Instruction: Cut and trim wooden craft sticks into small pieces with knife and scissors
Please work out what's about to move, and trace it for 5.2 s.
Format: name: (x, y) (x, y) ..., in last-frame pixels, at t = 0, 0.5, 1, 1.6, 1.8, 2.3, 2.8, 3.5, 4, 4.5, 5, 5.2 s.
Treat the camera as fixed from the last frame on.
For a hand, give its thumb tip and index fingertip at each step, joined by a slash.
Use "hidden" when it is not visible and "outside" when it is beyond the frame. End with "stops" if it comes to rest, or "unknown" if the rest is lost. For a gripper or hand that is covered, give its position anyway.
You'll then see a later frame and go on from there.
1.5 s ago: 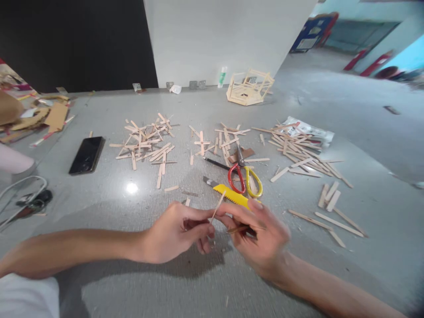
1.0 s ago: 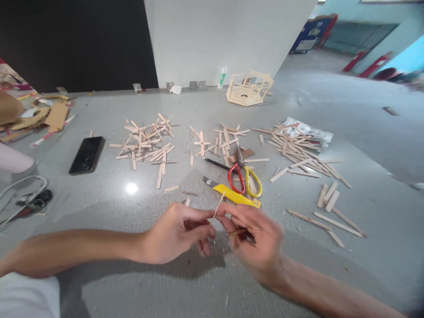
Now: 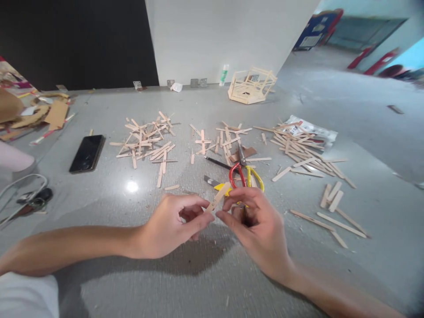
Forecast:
slim gold and black utility knife: (244, 215) (246, 213) (250, 207) (244, 214) (244, 214) (244, 216) hidden hidden hidden hidden hidden hidden
notched wooden craft stick: (217, 199) (216, 196) (215, 212) (207, 227) (206, 222) (215, 201) (208, 192) (202, 202) stops
left hand: (215, 215)/(214, 222) (212, 213)/(214, 197) (217, 210)/(218, 218) (220, 217)/(211, 225) (214, 213)/(206, 224) (206, 203)/(213, 213) (200, 195)/(197, 207) (199, 201)/(185, 213) stops
right hand: (221, 210)/(229, 199) (228, 205)/(230, 187) (232, 200)/(232, 197) (222, 208)/(224, 207) (225, 207)/(228, 209) (227, 197)/(233, 202) (228, 195)/(222, 195) (225, 210)/(209, 199) stops

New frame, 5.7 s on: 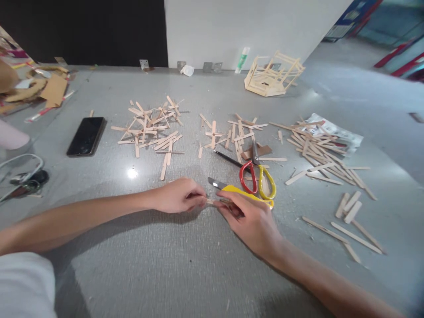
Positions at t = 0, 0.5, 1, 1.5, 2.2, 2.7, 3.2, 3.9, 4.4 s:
slim gold and black utility knife: (229, 204) (230, 206) (225, 220) (250, 198) (227, 203) (221, 204) (224, 214) stops
notched wooden craft stick: (213, 202) (209, 204) (205, 206) (222, 194) (211, 183) stops
left hand: (205, 200)/(198, 212) (215, 199)/(200, 211) (213, 195)/(198, 215) (217, 191)/(217, 209) (202, 189)/(194, 202) (204, 189)/(191, 200) stops
right hand: (219, 203)/(216, 198) (213, 207)/(220, 220) (215, 214)/(209, 217) (235, 194)/(236, 195) (223, 201)/(219, 194) (217, 201)/(212, 196) (215, 197)/(207, 194) stops

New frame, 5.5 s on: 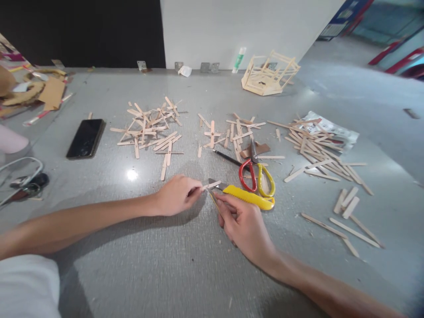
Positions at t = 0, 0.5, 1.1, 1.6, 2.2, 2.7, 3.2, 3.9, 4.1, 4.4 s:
slim gold and black utility knife: (217, 206) (218, 204) (224, 213) (219, 203) (221, 198) (224, 194) (228, 189) (256, 207) (248, 213) (249, 215)
notched wooden craft stick: (209, 186) (208, 185) (211, 185) (210, 185) (208, 184) (209, 184) (215, 177) (213, 195) (209, 202) (209, 204)
left hand: (201, 191)/(190, 200) (202, 189)/(191, 200) (203, 190)/(191, 200) (203, 191)/(190, 199) (205, 188)/(190, 199) (204, 188)/(190, 199) (208, 183)/(201, 198) (201, 198)/(194, 209) (201, 199)/(189, 208) (200, 200)/(189, 208)
right hand: (217, 201)/(209, 202) (216, 199)/(209, 194) (217, 196)/(209, 193) (217, 199)/(209, 196) (220, 200)/(212, 195) (238, 212)/(217, 187) (242, 204)/(228, 185) (233, 203)/(226, 192) (229, 207)/(217, 196) (228, 209)/(217, 200)

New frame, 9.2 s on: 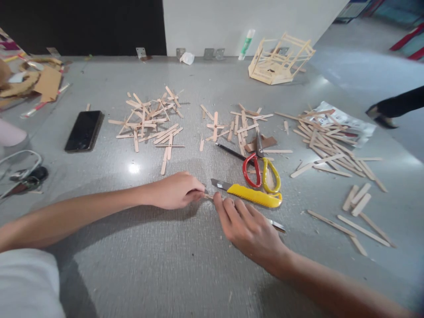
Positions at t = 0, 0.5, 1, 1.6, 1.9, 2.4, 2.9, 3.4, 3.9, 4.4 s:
slim gold and black utility knife: (256, 216) (253, 217) (253, 218) (255, 217) (254, 216) (253, 215) (290, 236) hidden (280, 227) (254, 213)
notched wooden craft stick: (209, 196) (209, 196) (209, 196) (209, 196) (209, 197) (208, 196) (216, 176) (242, 182) (213, 202) (206, 199)
left hand: (204, 196)/(189, 202) (203, 195)/(188, 200) (204, 196)/(188, 201) (202, 195)/(188, 201) (203, 195)/(188, 201) (204, 195)/(189, 202) (204, 179)/(200, 194) (217, 191)/(223, 194) (204, 200)/(193, 210) (203, 200)/(195, 211)
right hand: (226, 204)/(219, 194) (228, 205)/(219, 195) (230, 204)/(220, 195) (228, 204)/(221, 195) (228, 205)/(220, 196) (229, 205)/(219, 195) (238, 197)/(225, 183) (300, 206)/(306, 190) (236, 199)/(228, 213) (218, 192)/(216, 209)

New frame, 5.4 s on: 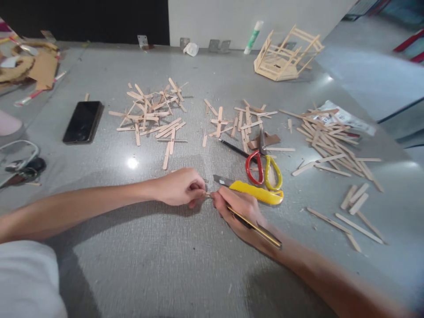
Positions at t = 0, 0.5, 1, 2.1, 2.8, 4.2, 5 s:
slim gold and black utility knife: (250, 224) (247, 224) (265, 220) (260, 214) (276, 232) (223, 215) (223, 215)
notched wooden craft stick: (209, 195) (209, 195) (211, 196) (211, 196) (241, 178) (231, 185) (221, 200)
wooden craft stick: hidden hidden hidden hidden (198, 211) (256, 206) (234, 216)
left hand: (204, 196)/(195, 207) (205, 195)/(195, 207) (206, 195)/(195, 207) (208, 194)/(196, 207) (219, 181)/(219, 196) (220, 188)/(211, 203) (213, 200)/(204, 216)
right hand: (216, 196)/(223, 212) (215, 196)/(223, 213) (226, 192)/(222, 207) (224, 189)/(224, 206) (235, 194)/(225, 188) (247, 204)/(251, 200) (236, 212)/(228, 210)

